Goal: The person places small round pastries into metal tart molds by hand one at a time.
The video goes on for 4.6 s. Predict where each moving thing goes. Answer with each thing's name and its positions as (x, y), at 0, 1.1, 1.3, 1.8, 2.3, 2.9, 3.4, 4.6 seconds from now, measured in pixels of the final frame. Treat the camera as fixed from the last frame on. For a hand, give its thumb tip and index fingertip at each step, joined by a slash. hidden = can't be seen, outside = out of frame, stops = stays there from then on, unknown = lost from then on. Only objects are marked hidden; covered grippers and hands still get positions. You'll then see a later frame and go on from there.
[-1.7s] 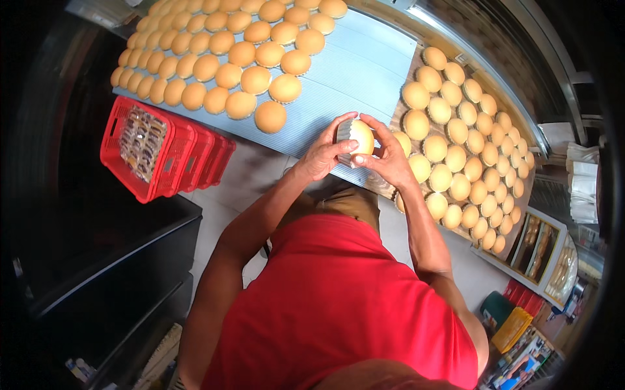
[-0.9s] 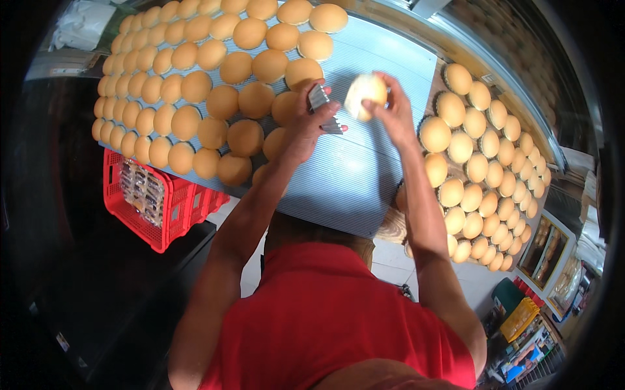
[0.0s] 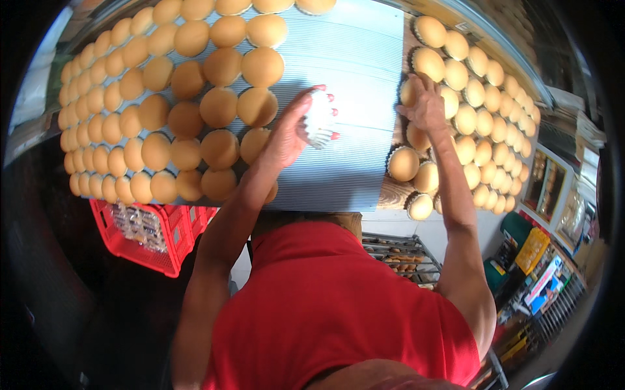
stack of fluted metal tart molds: (317, 118) (315, 40) (317, 45) (341, 74) (363, 67) (350, 38) (350, 50) (356, 98)
round golden pastry: (412, 92) (353, 23) outside stops
round golden pastry: (430, 31) (430, 31) (430, 31) (426, 24) (381, 63) (388, 30) (392, 10) (392, 10)
left hand: (307, 99)/(324, 89) (310, 13)/(312, 19) (306, 20)/(312, 24) (329, 55)/(342, 49) (372, 49)/(374, 46) (344, 18)/(345, 18) (315, 22)/(368, 24) (336, 73)/(371, 65)
right hand: (402, 108)/(413, 77) (343, 29)/(361, 7) (341, 0)/outside (416, 31)/(437, 17) (372, 85)/(379, 43) (381, 32)/(392, 16) (408, 66)/(427, 46) (343, 96)/(365, 44)

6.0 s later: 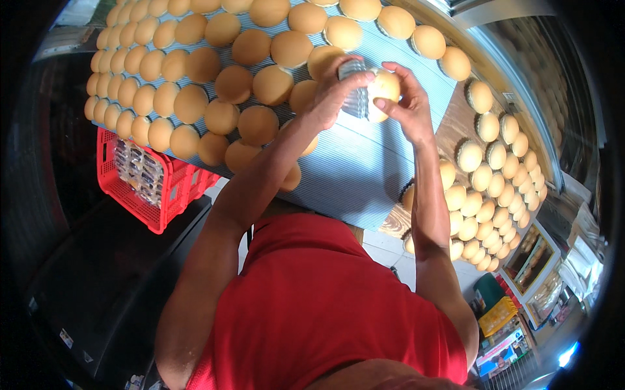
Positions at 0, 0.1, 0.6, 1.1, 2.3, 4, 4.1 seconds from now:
stack of fluted metal tart molds: (353, 88) (340, 72) (319, 74) (364, 114) (376, 85) (403, 110) (403, 110)
round golden pastry: (384, 93) (378, 78) (380, 48) stops
round golden pastry: (479, 97) (479, 97) (479, 97) (484, 93) (413, 69) stops
round golden pastry: (487, 127) (487, 127) (487, 127) (487, 127) (487, 127) (441, 108) (443, 104)
left hand: (368, 76)/(361, 61) (353, 58)/(343, 46) (286, 48)/(331, 40) (358, 99)/(373, 86) (381, 71)/(370, 62) (409, 101)/(405, 83) (407, 101)/(405, 83)
right hand: (374, 103)/(384, 66) (375, 83)/(385, 54) (431, 57)/(460, 54) (470, 93)/(486, 82) (403, 63)/(428, 58) (437, 102)/(447, 93) (438, 96)/(450, 90)

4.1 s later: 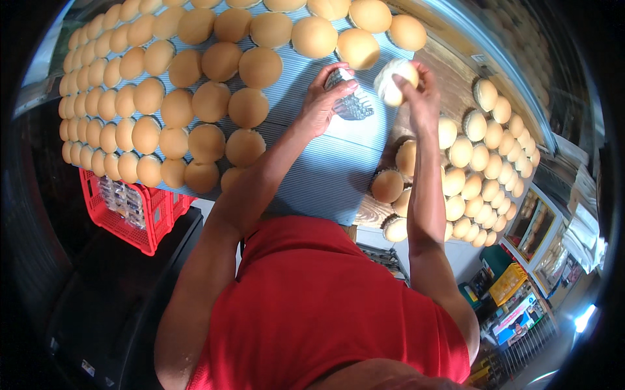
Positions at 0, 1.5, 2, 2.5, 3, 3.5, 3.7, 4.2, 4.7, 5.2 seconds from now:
stack of fluted metal tart molds: (351, 96) (303, 155) (260, 158) (283, 188) (302, 243) (277, 261) (271, 266) (251, 269) (287, 228) (293, 207)
round golden pastry: (397, 81) (397, 64) stops
round golden pastry: (446, 132) (326, 135) (306, 76) stops
round golden pastry: (406, 158) (406, 158) (406, 158) (420, 144) (337, 153) (332, 175) (332, 175) (332, 175) (340, 155) (309, 198)
left hand: (352, 86)/(350, 66) (304, 144)/(304, 121) (250, 160)/(261, 120) (264, 200)/(298, 141) (309, 267)/(296, 217) (286, 292)/(272, 269) (274, 297)/(260, 277) (264, 286)/(251, 260) (287, 231)/(291, 199) (295, 203)/(296, 176)
right hand: (391, 73)/(407, 63) (318, 153)/(316, 118) (333, 84)/(369, 66) (408, 142)/(430, 125) (335, 161)/(352, 123) (286, 256)/(300, 211) (283, 250)/(302, 210) (294, 235)/(315, 194) (331, 180)/(338, 141) (307, 221)/(294, 184)

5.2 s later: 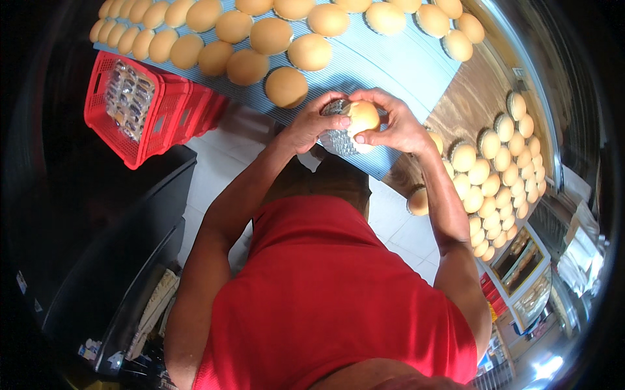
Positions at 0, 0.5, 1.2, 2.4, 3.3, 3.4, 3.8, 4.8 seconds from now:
stack of fluted metal tart molds: (338, 128) (327, 117) (283, 150) (273, 174) (269, 190) (267, 189) (270, 204) (286, 205)
round golden pastry: (362, 119) (361, 45) (361, 45) (361, 45) (361, 45) (361, 45) (361, 45) hidden
left hand: (347, 119)/(350, 100) (325, 146)/(321, 80) (288, 201)/(266, 137) (290, 221)/(243, 207) (269, 235)/(256, 174) (270, 233)/(260, 174) (271, 238)/(266, 178) (283, 240)/(284, 226)
right hand: (358, 139)/(353, 97) (360, 46)/(385, 27) (292, 149)/(340, 101) (288, 159)/(310, 118) (268, 185)/(305, 109) (266, 189)/(297, 115) (292, 171)/(338, 110) (301, 196)/(306, 178)

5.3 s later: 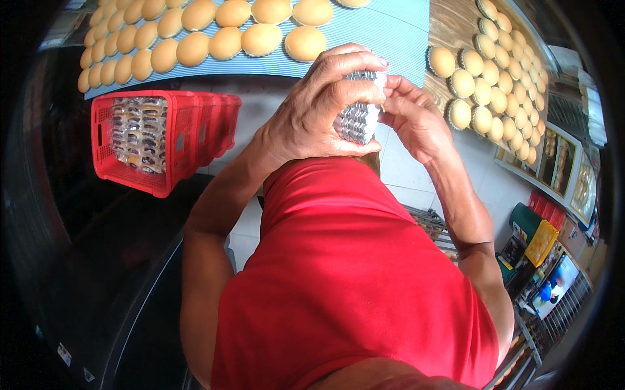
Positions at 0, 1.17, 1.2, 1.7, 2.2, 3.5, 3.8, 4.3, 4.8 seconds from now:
stack of fluted metal tart molds: (359, 107) (355, 93) (354, 91) (344, 77) (329, 71) (354, 90) (341, 84) (364, 79) (363, 86)
round golden pastry: (441, 61) (441, 61) (441, 61) (441, 61) (441, 61) (367, 69) (352, 33) (348, 21) (348, 21)
left hand: (372, 140)/(384, 95) (370, 137)/(365, 78) (368, 136)/(362, 75) (358, 118)/(338, 55) (325, 82)/(301, 35) (349, 72)/(348, 67) (334, 78)/(326, 65) (375, 119)/(359, 48) (382, 133)/(365, 59)
right hand: (385, 101)/(377, 84) (394, 104)/(393, 90) (399, 106)/(398, 94) (454, 131)/(450, 129) (434, 131)/(436, 127) (367, 82)/(353, 59) (343, 33)/(351, 20) (437, 83)/(449, 73) (368, 72)/(377, 32)

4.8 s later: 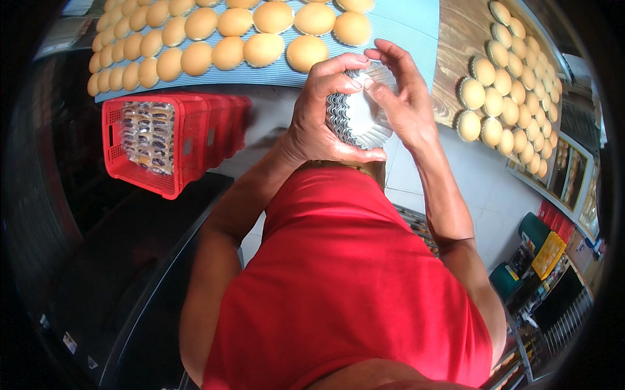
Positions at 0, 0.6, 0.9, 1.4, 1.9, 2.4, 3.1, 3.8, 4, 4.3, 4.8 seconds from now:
stack of fluted metal tart molds: (359, 105) (335, 106) (336, 103) (353, 116) (353, 114) (326, 119) (340, 128) (354, 138) (344, 137) (337, 121) (328, 114)
round golden pastry: (469, 125) (469, 125) (469, 125) (469, 125) (469, 125) (469, 125) (470, 122) (370, 122) (357, 122) (348, 103) (344, 59)
left hand: (378, 154)/(357, 81) (359, 159)/(323, 80) (355, 159)/(322, 75) (359, 169)/(347, 82) (355, 162)/(344, 77) (329, 151)/(311, 83) (336, 136)/(337, 94) (359, 128)/(364, 110) (347, 127)/(351, 107) (337, 107)/(337, 94) (333, 143)/(318, 84)
right hand: (366, 89)/(378, 44) (333, 108)/(349, 41) (341, 108)/(362, 40) (343, 103)/(351, 34) (406, 95)/(405, 68) (441, 149)/(429, 143) (453, 133)/(469, 130) (360, 143)/(368, 102) (350, 141)/(351, 106) (345, 117)/(346, 89) (342, 65)/(362, 44)

